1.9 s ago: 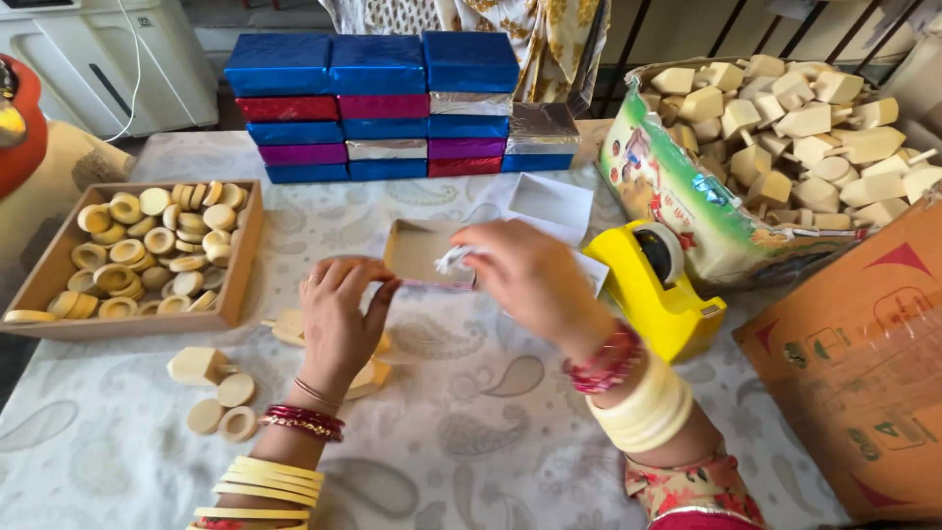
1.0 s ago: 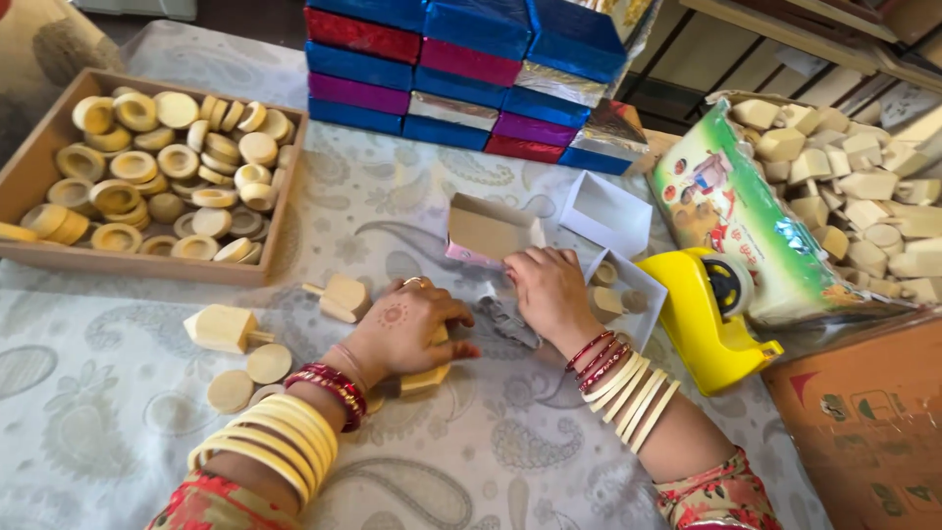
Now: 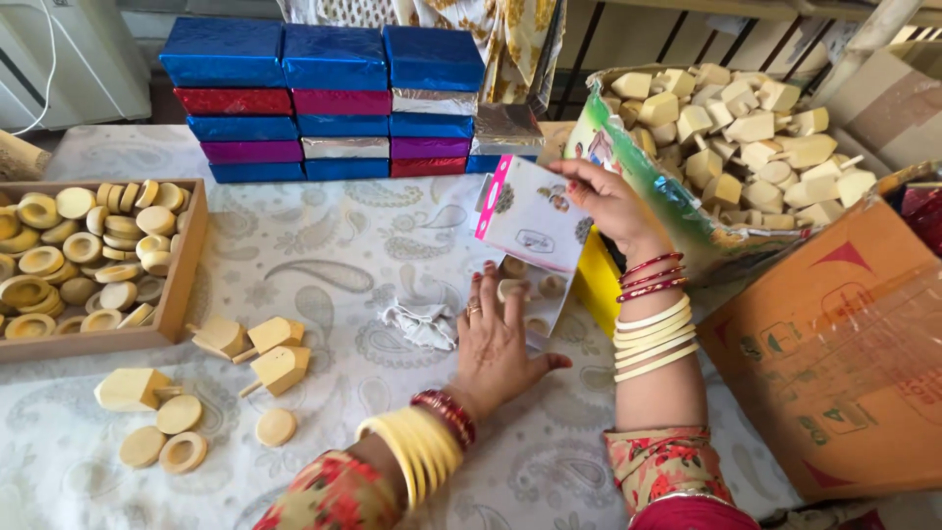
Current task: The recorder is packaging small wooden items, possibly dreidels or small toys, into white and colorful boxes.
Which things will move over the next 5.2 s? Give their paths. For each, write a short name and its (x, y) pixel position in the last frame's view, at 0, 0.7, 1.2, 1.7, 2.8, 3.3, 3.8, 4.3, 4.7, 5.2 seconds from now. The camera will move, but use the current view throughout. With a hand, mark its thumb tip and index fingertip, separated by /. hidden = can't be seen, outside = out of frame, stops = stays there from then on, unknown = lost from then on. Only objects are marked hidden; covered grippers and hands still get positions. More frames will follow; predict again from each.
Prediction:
white and pink printed box lid: (534, 215) (490, 287) (474, 314) (468, 320) (471, 320) (466, 327) (468, 322) (466, 318) (462, 312) (460, 327)
small white cloth: (421, 324) (421, 324) (421, 324) (421, 324) (459, 315) (493, 299) (501, 293) (506, 305) (451, 351) (472, 292)
white box base holding wooden pieces: (536, 299) (471, 341) hidden hidden hidden hidden hidden hidden hidden hidden
left hand: (565, 364)/(531, 291) (454, 374)/(419, 279) (445, 373)/(430, 274) (451, 383)/(426, 273) (477, 376)/(424, 281) (467, 377)/(428, 285) (463, 380)/(427, 284) stops
right hand: (565, 188)/(550, 172) (492, 257)/(472, 253) (467, 272)/(451, 271) (445, 319)/(440, 271) (475, 323)/(464, 292) (497, 311)/(479, 292) (492, 308)/(485, 296) (497, 320)/(490, 313) (467, 347)/(452, 343) (476, 299)/(465, 289)

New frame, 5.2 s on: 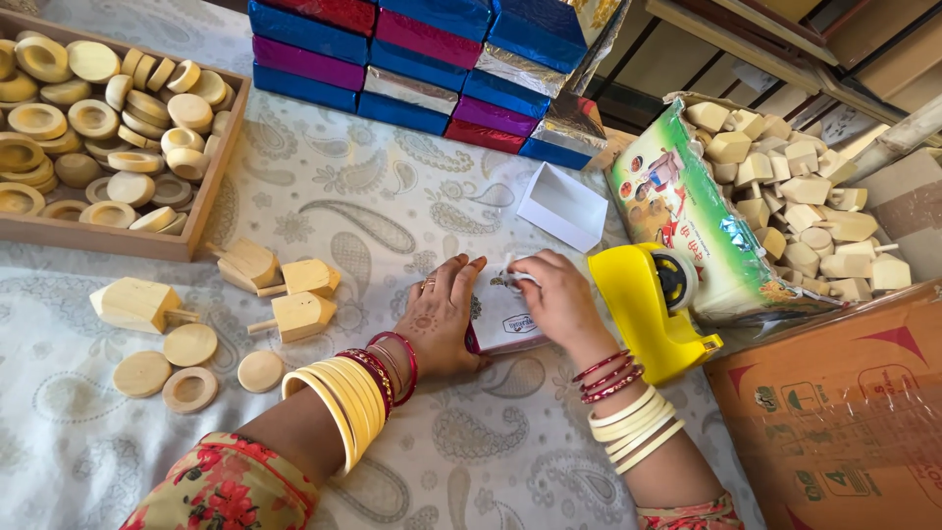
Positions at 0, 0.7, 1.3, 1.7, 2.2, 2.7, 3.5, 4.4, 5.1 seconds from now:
white and pink printed box lid: (505, 312) (512, 306) (509, 326) (519, 319) (518, 318) (513, 309) (499, 296) stops
small white cloth: (521, 278) (559, 317) (489, 294) (528, 274) (566, 315) (565, 298) (539, 350) (573, 331) (561, 342)
left hand: (488, 363)/(478, 257) (488, 365)/(474, 255) (495, 368)/(483, 245) (494, 371)/(501, 278) (496, 373)/(499, 289) (495, 387)/(486, 289) (486, 352)/(470, 293) (485, 347)/(495, 308) (460, 337)/(483, 315)
right hand: (519, 286)/(511, 274) (571, 318)/(543, 315) (493, 281)/(481, 263) (546, 278)/(535, 263) (575, 317)/(577, 307) (565, 313)/(570, 291) (540, 360)/(543, 344) (571, 341)/(575, 329) (560, 349)/(564, 342)

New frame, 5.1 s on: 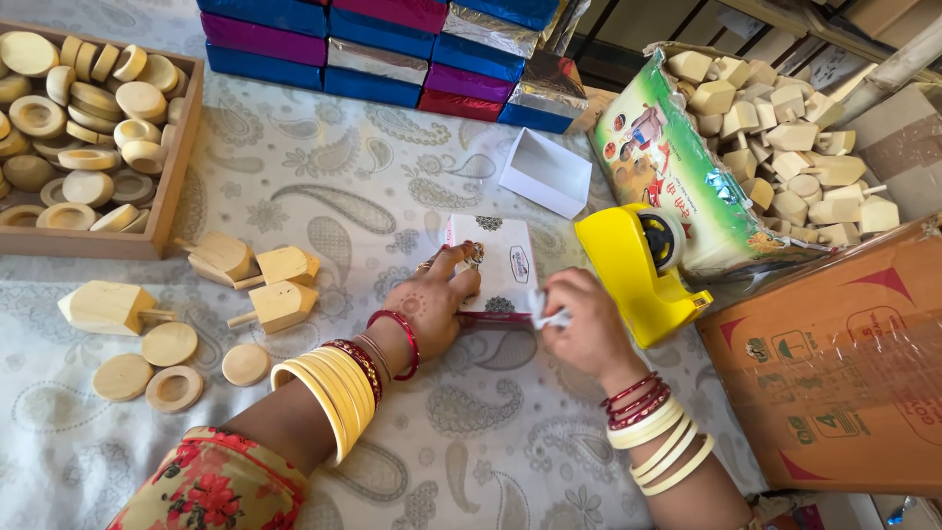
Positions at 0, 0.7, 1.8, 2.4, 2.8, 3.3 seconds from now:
white and pink printed box lid: (492, 268) (509, 306) (500, 312) (501, 307) (514, 300) (517, 301)
small white cloth: (546, 312) (548, 264) (505, 260) (506, 253) (522, 326) (600, 297)
left hand: (448, 313)/(469, 289) (489, 354)/(479, 261) (490, 353)/(476, 249) (485, 354)/(476, 251) (476, 348)/(487, 280) (482, 348)/(489, 290)
right hand: (548, 319)/(552, 312) (531, 322)/(540, 279) (506, 334)/(512, 264) (502, 337)/(513, 259) (543, 359)/(518, 334) (611, 316)/(597, 307)

